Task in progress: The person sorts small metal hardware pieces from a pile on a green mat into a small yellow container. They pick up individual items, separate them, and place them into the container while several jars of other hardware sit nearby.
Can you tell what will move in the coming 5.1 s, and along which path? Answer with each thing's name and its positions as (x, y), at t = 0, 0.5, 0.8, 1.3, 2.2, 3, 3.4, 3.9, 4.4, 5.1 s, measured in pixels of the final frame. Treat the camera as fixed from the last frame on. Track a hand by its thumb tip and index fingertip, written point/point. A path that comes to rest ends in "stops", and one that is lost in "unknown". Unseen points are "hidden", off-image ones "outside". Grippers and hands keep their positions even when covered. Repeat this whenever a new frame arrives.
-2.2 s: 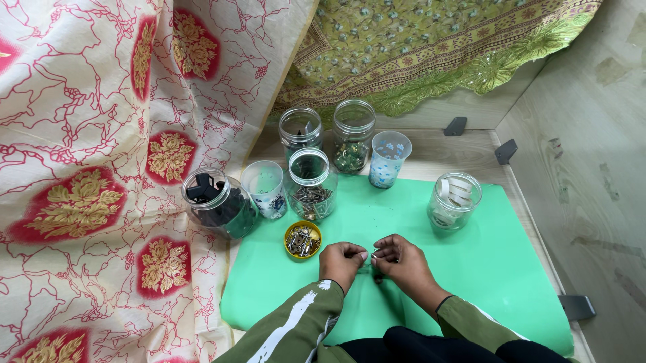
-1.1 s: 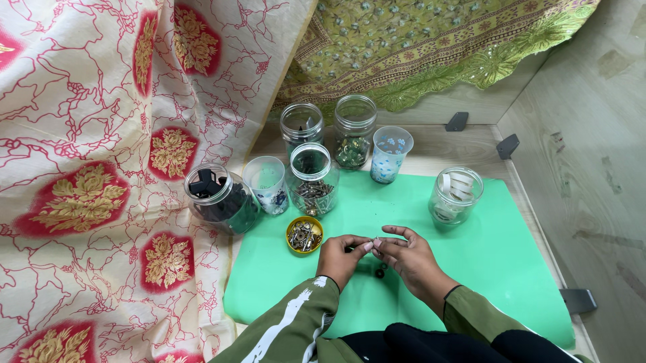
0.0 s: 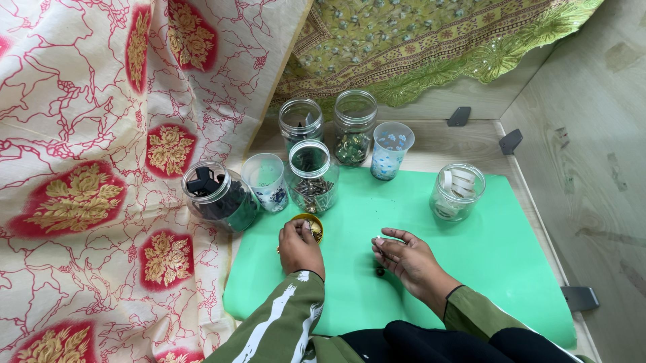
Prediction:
left hand: (306, 225)/(302, 224) (342, 231)/(338, 222) (366, 243)/(365, 239) (336, 227)/(336, 228) (368, 245)/(364, 241) (306, 230)/(302, 224) (359, 236)/(355, 227) (371, 251)/(371, 244) (317, 224)/(313, 224) (336, 244)/(337, 231)
right hand: (381, 240)/(384, 232) (377, 247)/(379, 235) (373, 252)/(376, 237) (382, 243)/(384, 234) (373, 251)/(370, 241) (374, 247)/(376, 243) (377, 245)/(374, 239) (378, 239)/(379, 238) (374, 271)/(387, 236) (373, 268)/(378, 260)

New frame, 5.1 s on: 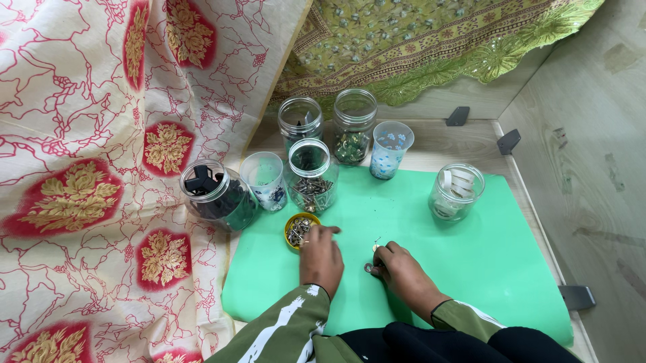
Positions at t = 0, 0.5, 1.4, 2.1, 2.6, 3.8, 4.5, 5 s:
small yellow container of hardware: (301, 231) (301, 231) (301, 231) (301, 231) (301, 231) (301, 231) (306, 230) (356, 240)
left hand: (334, 244)/(336, 232) (368, 276)/(367, 261) (361, 256)/(364, 252) (311, 229)/(302, 220) (353, 246)/(351, 235) (359, 247)/(361, 243) (318, 236)/(287, 218) (361, 246)/(339, 223)
right hand: (372, 268)/(377, 261) (376, 270)/(380, 258) (378, 269)/(377, 258) (373, 266)/(365, 260) (374, 276)/(371, 268) (369, 250)/(374, 240) (369, 248)/(370, 238) (373, 244)/(374, 234)

